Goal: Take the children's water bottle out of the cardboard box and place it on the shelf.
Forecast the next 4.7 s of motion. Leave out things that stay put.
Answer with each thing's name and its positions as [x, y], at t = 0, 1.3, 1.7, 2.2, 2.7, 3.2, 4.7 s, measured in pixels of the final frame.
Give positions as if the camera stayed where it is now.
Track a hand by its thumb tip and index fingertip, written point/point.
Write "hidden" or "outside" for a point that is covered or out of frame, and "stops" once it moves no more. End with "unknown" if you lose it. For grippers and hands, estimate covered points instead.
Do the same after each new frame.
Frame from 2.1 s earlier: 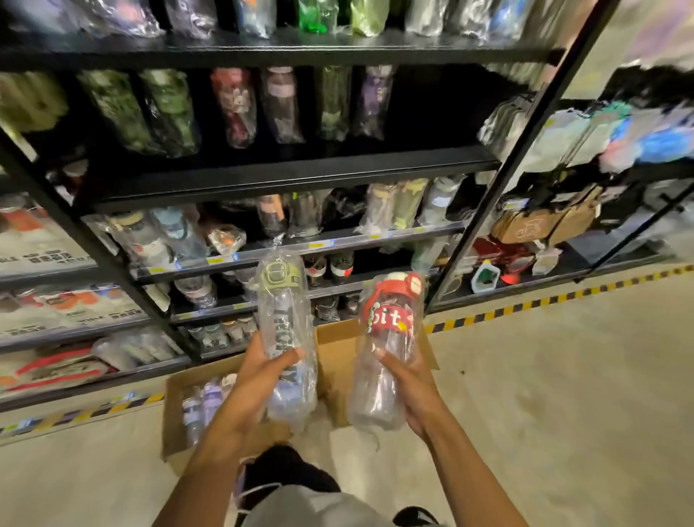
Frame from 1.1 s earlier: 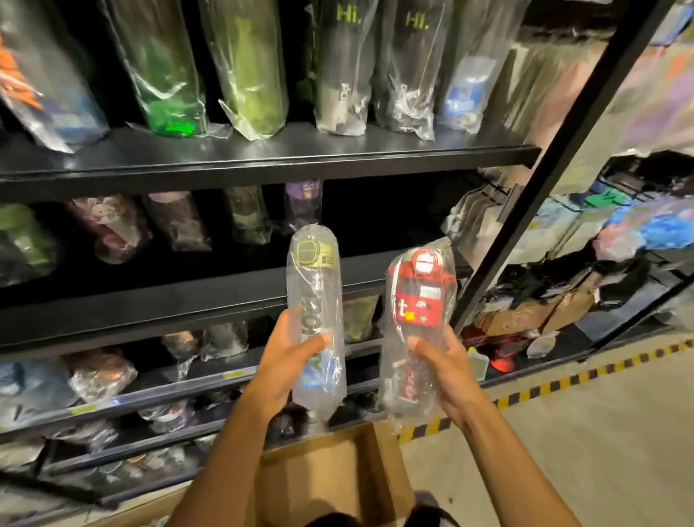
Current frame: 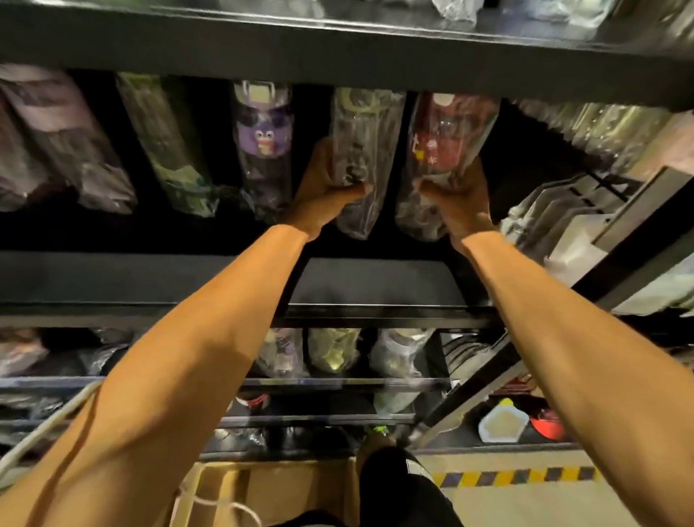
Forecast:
clear bottle with green lid: [363, 155] [367, 145] [366, 148] [362, 144] [365, 151] [348, 161] hidden
clear bottle with red lid and band: [439, 161] [438, 152] [437, 153] [437, 151] [437, 154] [424, 162] hidden
left hand: [370, 193]/[342, 145] [374, 190]/[339, 154] [372, 190]/[338, 152] [366, 190]/[332, 152] [363, 193]/[324, 155] [247, 314]/[239, 272] outside
right hand: [414, 182]/[444, 152] [412, 190]/[434, 162] [414, 191]/[432, 166] [415, 192]/[434, 166] [413, 186]/[445, 165] [380, 322]/[415, 281] outside

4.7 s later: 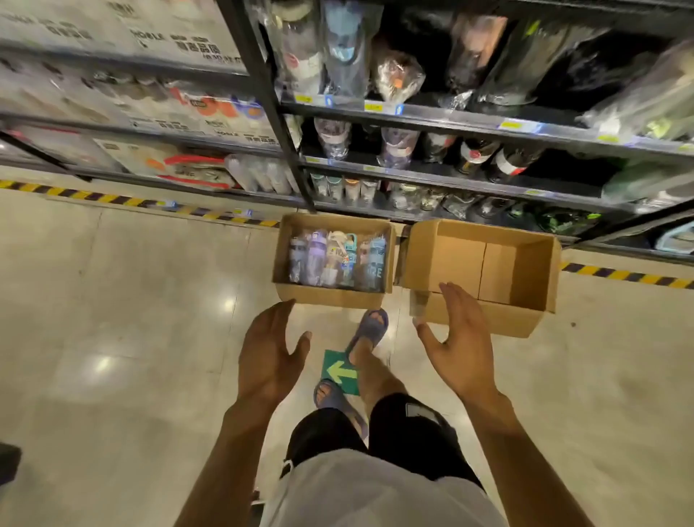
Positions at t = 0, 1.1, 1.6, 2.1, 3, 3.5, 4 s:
clear bottle with purple lid and band: [316, 258] [315, 258] [317, 262] [317, 260] [316, 170] outside outside
light blue bottle in plastic wrap: [375, 262] [375, 263] [373, 268] [364, 264] [383, 196] outside outside
left hand: [307, 331]/[290, 302] [314, 263]/[307, 260] [325, 265]/[309, 262] [325, 259]/[314, 256] [312, 167]/[294, 133] outside outside
right hand: [417, 314]/[443, 284] [363, 271]/[382, 266] [355, 265]/[374, 268] [348, 260]/[355, 258] [341, 191]/[367, 151] outside outside

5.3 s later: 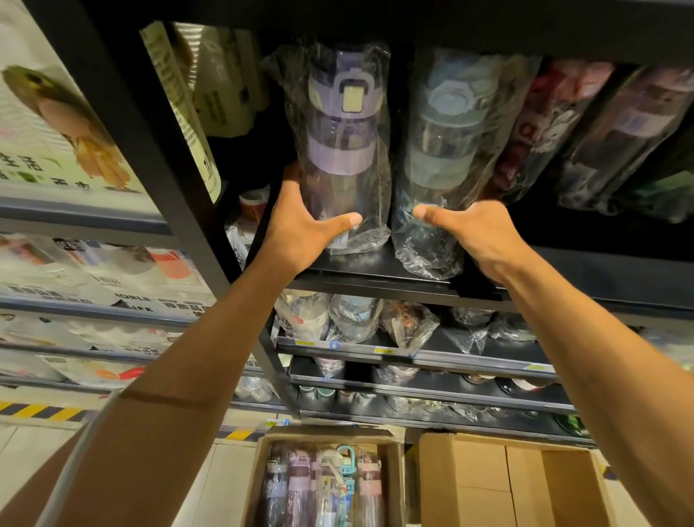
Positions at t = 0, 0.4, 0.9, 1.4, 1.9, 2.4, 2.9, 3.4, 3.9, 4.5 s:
clear bottle with purple lid and band: [343, 158] [343, 157] [358, 168] stops
light blue bottle in plastic wrap: [439, 172] [438, 170] [454, 181] stops
clear bottle with periwinkle cartoon band: [275, 489] [275, 489] [275, 489] [275, 489] [275, 489] [277, 492] [281, 496] [275, 519] outside outside
clear bottle with white lid and strap: [329, 489] [329, 489] [329, 489] [329, 489] [329, 489] [331, 490] [342, 492] [354, 510] outside outside
left hand: [359, 215]/[315, 179] [355, 209]/[306, 168] [332, 235]/[277, 174] [292, 483]/[285, 437] [291, 514]/[280, 487] [287, 509]/[265, 495] [293, 509]/[279, 498] outside/[280, 510] outside outside
right hand: [412, 207]/[471, 220] [414, 202]/[481, 221] [442, 223]/[494, 200] [413, 504]/[435, 456] [328, 525]/[346, 498] [313, 507]/[342, 488] [334, 509]/[344, 495] [347, 518]/[353, 515] outside outside

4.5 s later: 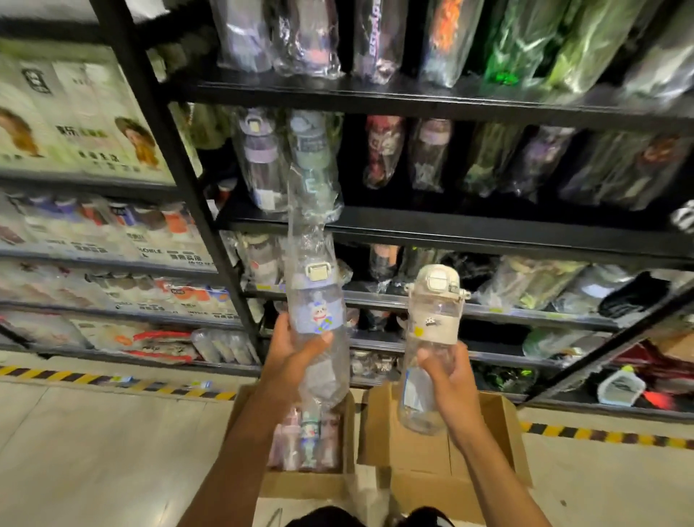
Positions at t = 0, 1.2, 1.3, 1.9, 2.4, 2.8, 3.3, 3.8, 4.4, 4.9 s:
clear bottle with periwinkle cartoon band: [320, 328] [380, 170] stops
clear bottle with white lid and strap: [430, 346] [441, 173] stops
pink bottle with lilac band: [290, 440] [290, 440] [290, 440] [290, 440] [290, 440] [290, 440] [290, 440] [290, 440] [271, 433] [262, 435]
left hand: [331, 338]/[313, 311] [384, 193]/[370, 177] [383, 191]/[372, 178] [387, 188]/[371, 180] [380, 201]/[353, 175] [322, 296]/[309, 272] [236, 408]/[230, 385] [263, 434]/[254, 417] [274, 442]/[270, 440] [269, 442]/[269, 437]
right hand: [417, 352]/[430, 338] [427, 187]/[446, 180] [428, 188]/[439, 181] [435, 186]/[449, 188] [439, 208]/[463, 192] [414, 312]/[428, 287] [299, 415]/[321, 392] [282, 439]/[296, 424] [280, 449]/[295, 437] [272, 442]/[276, 442]

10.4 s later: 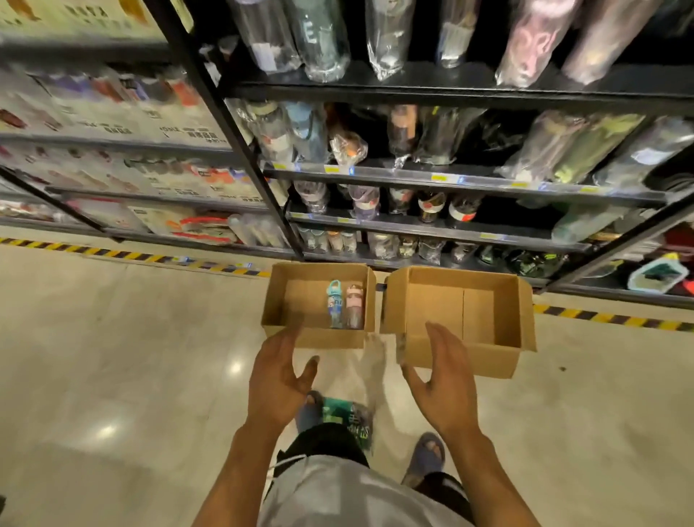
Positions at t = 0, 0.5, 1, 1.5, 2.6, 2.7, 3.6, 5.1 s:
teal bear bottle with handle: [335, 305] [335, 305] [335, 305] [335, 303] [258, 266] [257, 271] [428, 370] outside
clear bottle with pink rabbit band: [354, 305] [354, 305] [354, 305] [353, 305] [334, 288] [336, 296] [572, 402] outside
left hand: [318, 355]/[301, 328] [273, 310]/[262, 284] [311, 298]/[306, 288] [341, 312]/[338, 311] [276, 279]/[261, 260] [275, 289]/[261, 263] [446, 372]/[417, 336] outside
right hand: [403, 357]/[429, 326] [317, 315]/[342, 297] [334, 296]/[346, 289] [344, 308]/[364, 301] [319, 302]/[338, 288] [324, 308]/[339, 293] [548, 403]/[574, 374] outside

